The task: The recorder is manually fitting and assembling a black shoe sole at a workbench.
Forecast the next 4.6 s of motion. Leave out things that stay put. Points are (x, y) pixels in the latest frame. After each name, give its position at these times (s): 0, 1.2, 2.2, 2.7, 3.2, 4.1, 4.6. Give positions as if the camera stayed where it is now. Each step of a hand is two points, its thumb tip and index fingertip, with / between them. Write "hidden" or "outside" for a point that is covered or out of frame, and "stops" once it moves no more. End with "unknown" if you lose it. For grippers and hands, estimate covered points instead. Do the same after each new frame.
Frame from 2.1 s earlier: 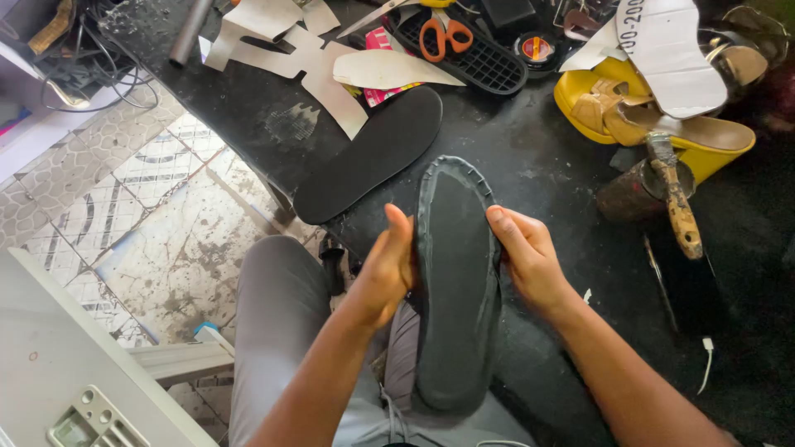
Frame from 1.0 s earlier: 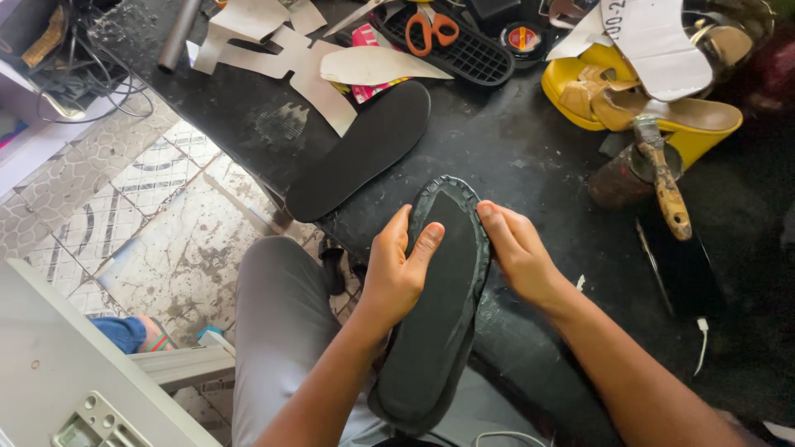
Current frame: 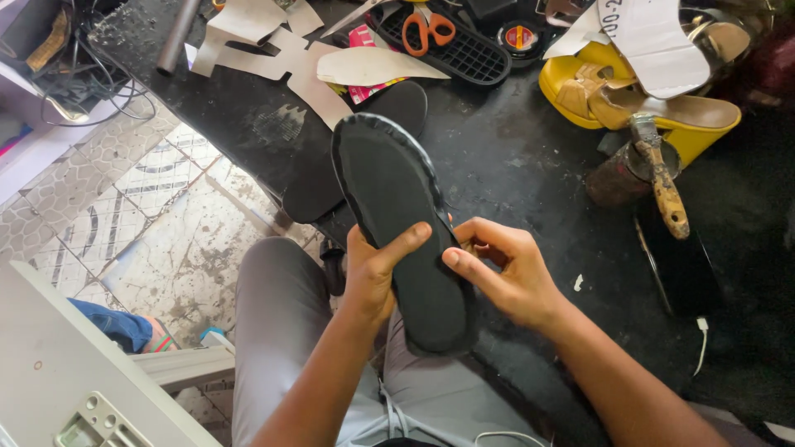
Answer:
black insole with folded leather edging: (404, 227) (424, 241) (431, 256) (433, 257) (413, 239) (418, 210) (431, 215)
left hand: (425, 229)/(426, 210) (440, 237)/(438, 238) (435, 241)/(444, 236) (431, 234)/(437, 223) (408, 218)/(414, 215) (436, 251)/(425, 225) (444, 257)/(434, 234)
right hand: (450, 257)/(450, 252) (448, 281)/(462, 260) (472, 235)/(465, 219) (476, 226)/(443, 232) (461, 237)/(454, 246) (461, 260)/(485, 270) (456, 274)/(480, 279)

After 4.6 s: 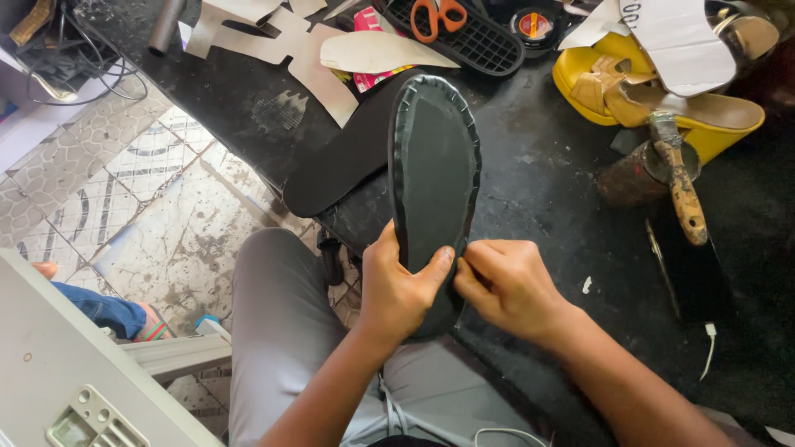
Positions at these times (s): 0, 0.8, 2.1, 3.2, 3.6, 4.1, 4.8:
black insole with folded leather edging: (434, 205) (430, 206) (435, 214) (449, 206) (439, 214) (406, 200) (415, 197)
left hand: (447, 249)/(437, 225) (446, 237)/(432, 221) (445, 238)/(442, 213) (426, 236)/(441, 240) (443, 237)/(449, 229) (430, 238)/(426, 220) (443, 257)/(435, 223)
right hand: (459, 266)/(484, 272) (454, 277)/(471, 268) (467, 224)/(476, 235) (474, 226)/(454, 220) (470, 225)/(451, 229) (458, 260)/(473, 263) (463, 268)/(482, 280)

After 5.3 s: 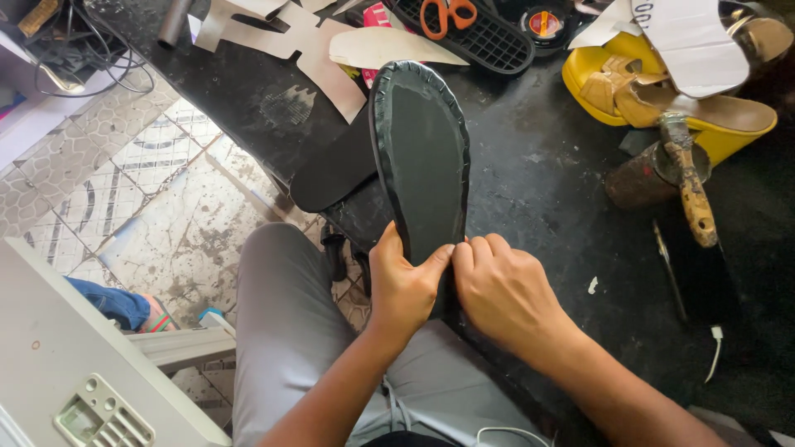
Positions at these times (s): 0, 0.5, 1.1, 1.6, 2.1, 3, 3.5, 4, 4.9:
black insole with folded leather edging: (426, 189) (434, 178) (429, 196) (437, 192) (457, 204) (430, 235) (448, 241) (382, 179) (393, 171)
left hand: (450, 243)/(437, 219) (452, 219)/(448, 211) (437, 218)/(441, 203) (451, 221)/(447, 203) (417, 215)/(451, 231) (386, 189)/(396, 222) (407, 195)/(423, 219) (400, 201)/(406, 195) (409, 220)/(426, 207)
right hand: (469, 274)/(474, 270) (451, 287)/(462, 281) (476, 229)/(465, 252) (469, 231)/(461, 248) (495, 210)/(473, 234) (492, 215)/(449, 244) (479, 210)/(465, 236) (455, 252)/(457, 249) (479, 221)/(469, 215)

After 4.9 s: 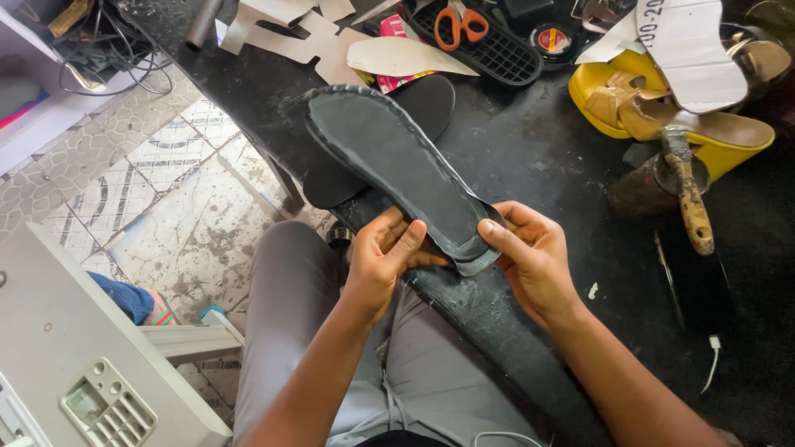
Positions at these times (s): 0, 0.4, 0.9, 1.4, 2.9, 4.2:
black insole with folded leather edging: (405, 174) (403, 167) (426, 155) (419, 177) (439, 138) (459, 177)
left hand: (419, 221)/(436, 210) (433, 241)/(438, 220) (414, 225)/(408, 211) (454, 246)/(454, 240) (393, 222)/(378, 198) (439, 268)/(427, 266)
right hand: (486, 225)/(476, 219) (484, 225)/(477, 215) (503, 212)/(486, 211) (498, 218)/(487, 216) (509, 221)/(503, 210) (462, 253)/(461, 229)

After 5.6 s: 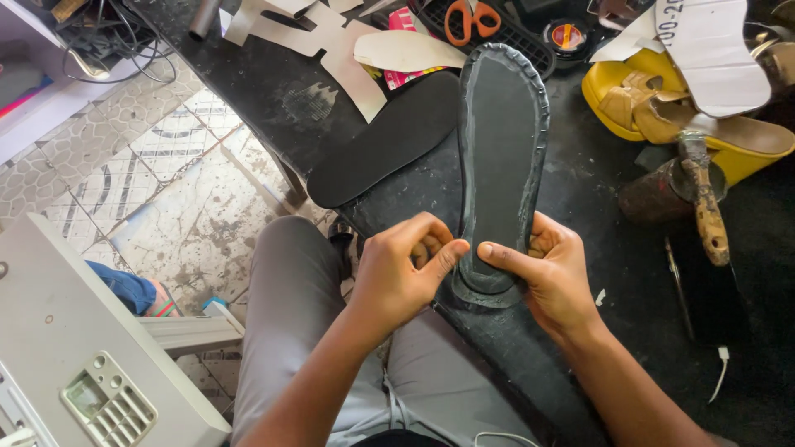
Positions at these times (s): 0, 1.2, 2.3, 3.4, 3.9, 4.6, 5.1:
black insole with folded leather edging: (501, 174) (505, 168) (398, 176) (423, 207) (414, 181) (406, 180) (416, 184)
left hand: (465, 243)/(446, 242) (394, 204)/(436, 219) (434, 229)/(421, 194) (252, 192)/(350, 181) (414, 219)/(405, 183) (452, 260)/(416, 188) (454, 267)/(391, 204)
right hand: (486, 249)/(487, 222) (486, 244)/(487, 216) (470, 259)/(476, 233) (547, 205)/(544, 195) (497, 237)/(503, 223) (469, 275)/(499, 281) (461, 294)/(473, 292)

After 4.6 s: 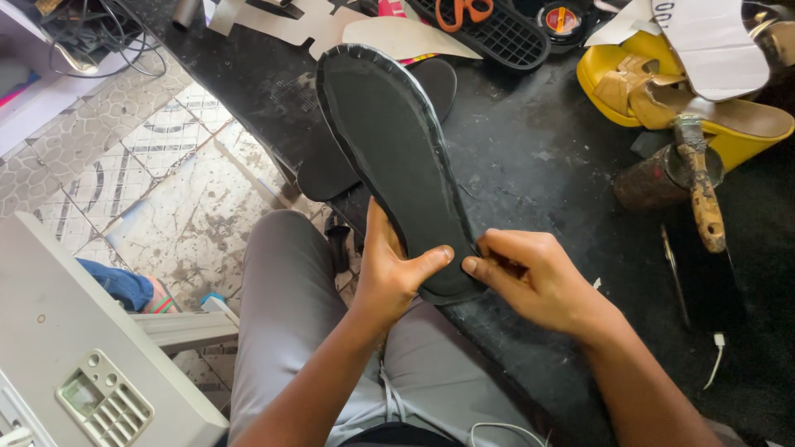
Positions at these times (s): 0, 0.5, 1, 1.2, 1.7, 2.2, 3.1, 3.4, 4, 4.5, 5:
black insole with folded leather edging: (400, 171) (411, 174) (431, 158) (409, 157) (417, 175) (437, 175) (482, 159) (488, 248) (474, 247) (473, 247) (477, 257)
left hand: (448, 252)/(411, 179) (451, 259)/(386, 196) (460, 246)/(418, 184) (450, 242)/(410, 174) (462, 253)/(427, 185) (458, 245)/(436, 185) (439, 237)/(438, 198) (410, 255)/(430, 232) (405, 248)/(408, 231) (405, 244)/(403, 233) (408, 256)/(409, 248)
right hand: (466, 267)/(497, 272) (458, 286)/(471, 284) (417, 331)/(433, 328) (473, 279)/(487, 296) (466, 252)/(488, 265) (480, 231)/(468, 239) (473, 238)/(469, 236) (527, 209)/(541, 223) (424, 256)/(420, 228) (429, 258)/(420, 230) (430, 269)/(415, 250)

